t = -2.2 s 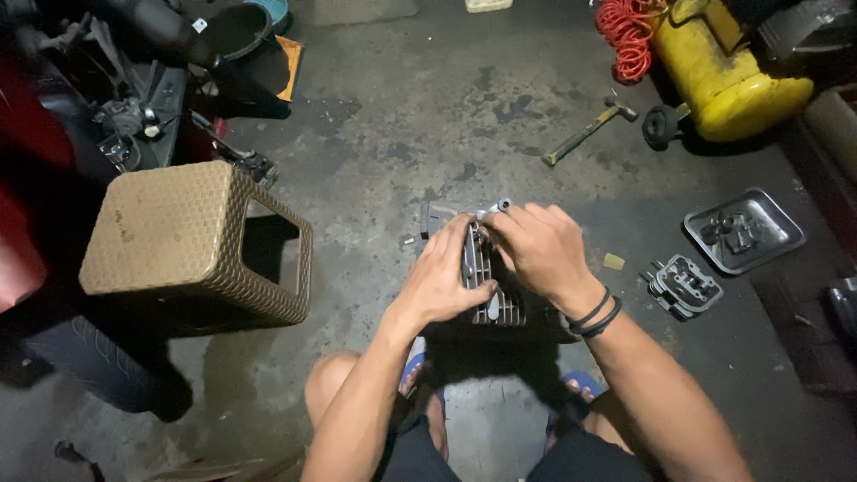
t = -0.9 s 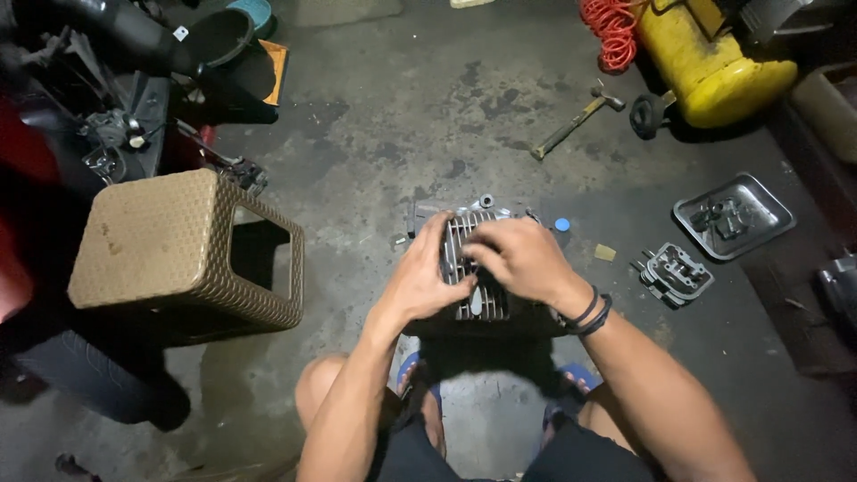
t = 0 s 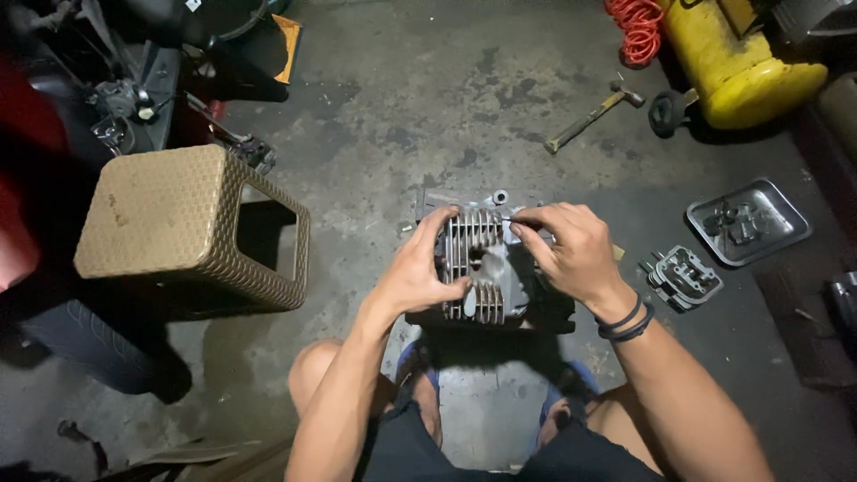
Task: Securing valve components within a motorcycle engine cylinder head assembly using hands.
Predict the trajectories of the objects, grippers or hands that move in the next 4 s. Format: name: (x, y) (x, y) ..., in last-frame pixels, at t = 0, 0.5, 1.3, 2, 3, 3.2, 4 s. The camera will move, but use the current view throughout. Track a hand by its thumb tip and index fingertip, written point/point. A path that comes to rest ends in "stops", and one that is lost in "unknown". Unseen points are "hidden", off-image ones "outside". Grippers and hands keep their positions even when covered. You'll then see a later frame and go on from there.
left hand: (466, 289)/(456, 211) (475, 284)/(461, 210) (477, 286)/(465, 210) stops
right hand: (520, 225)/(517, 216) (499, 245)/(493, 235) (473, 250)/(477, 242) (477, 236)/(483, 231) (474, 234)/(479, 234) (476, 232)/(479, 232) (481, 239)/(476, 233)

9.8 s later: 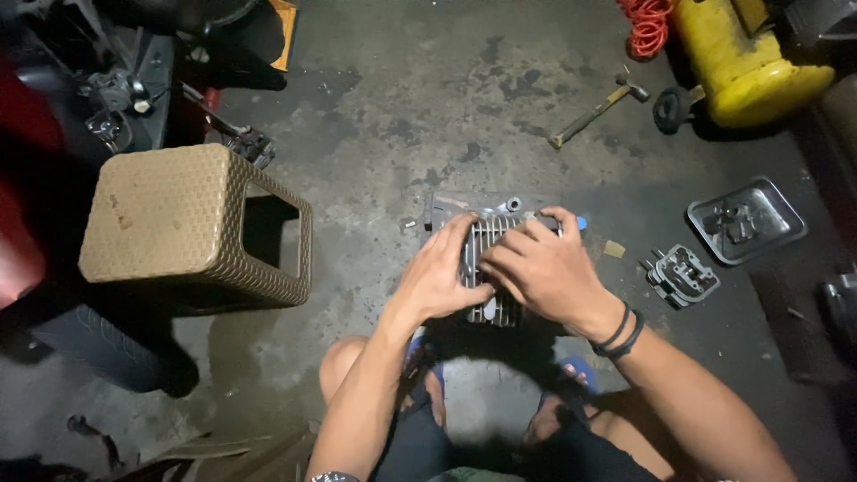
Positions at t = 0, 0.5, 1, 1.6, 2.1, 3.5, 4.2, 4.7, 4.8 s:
left hand: (489, 293)/(473, 216) (494, 299)/(473, 217) (494, 310)/(478, 224) stops
right hand: (486, 262)/(493, 256) (481, 261)/(485, 257) (489, 276)/(495, 271) (486, 276)/(489, 271) (494, 264)/(496, 258) (505, 256)/(512, 261) (491, 276)/(493, 267) stops

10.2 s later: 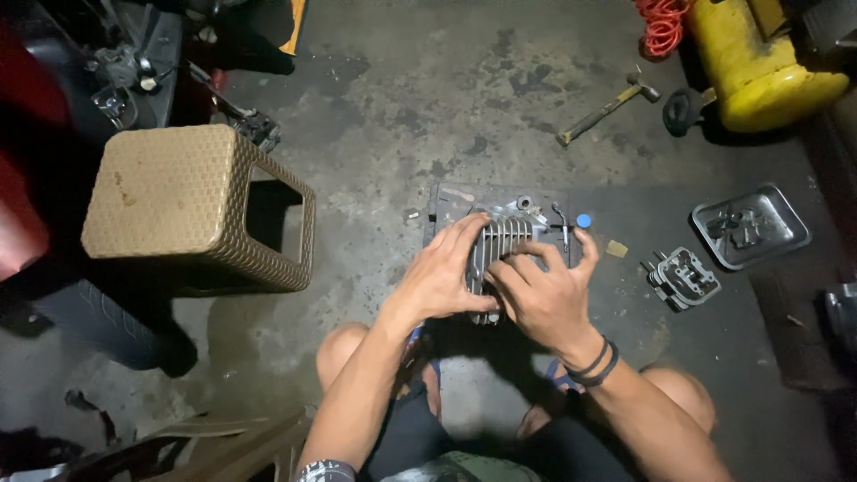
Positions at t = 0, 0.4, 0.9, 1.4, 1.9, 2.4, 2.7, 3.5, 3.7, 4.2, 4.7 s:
right hand: (489, 270)/(492, 264) (495, 270)/(495, 264) (495, 266)/(497, 263) (496, 265)/(498, 263) (499, 261)/(501, 261) (496, 259)/(502, 258) (494, 258)/(500, 257) (497, 256)/(500, 252) (493, 254)/(496, 253) (498, 249)/(501, 245) (489, 248)/(496, 248)

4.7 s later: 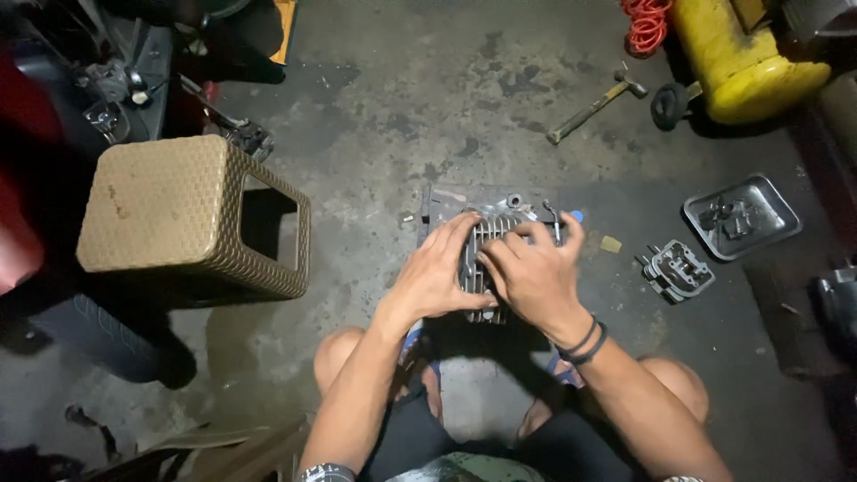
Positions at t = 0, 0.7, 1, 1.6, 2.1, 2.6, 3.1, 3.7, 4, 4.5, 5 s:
finned metal cylinder head: (493, 266) (495, 266) (495, 266) (494, 267) (493, 265) (492, 265) (495, 266) (492, 264) (492, 257) (481, 248) (479, 243)
left hand: (494, 306)/(477, 216) (492, 304)/(477, 214) (489, 304)/(477, 216) (494, 307)/(475, 215) (489, 304)/(475, 214) (488, 302)/(474, 216) (491, 303)/(474, 214) (487, 299)/(471, 211) (484, 281)/(464, 202) (464, 251)/(442, 190) (468, 238)/(444, 184)
right hand: (482, 248)/(488, 248) (485, 259)/(490, 258) (487, 262)/(492, 259) (484, 263)/(489, 260) (484, 262)/(488, 259) (484, 264)/(486, 260) (484, 264)/(488, 259) (528, 243)/(532, 242) (543, 237)/(547, 233) (570, 227)/(566, 219) (540, 229)/(536, 221)

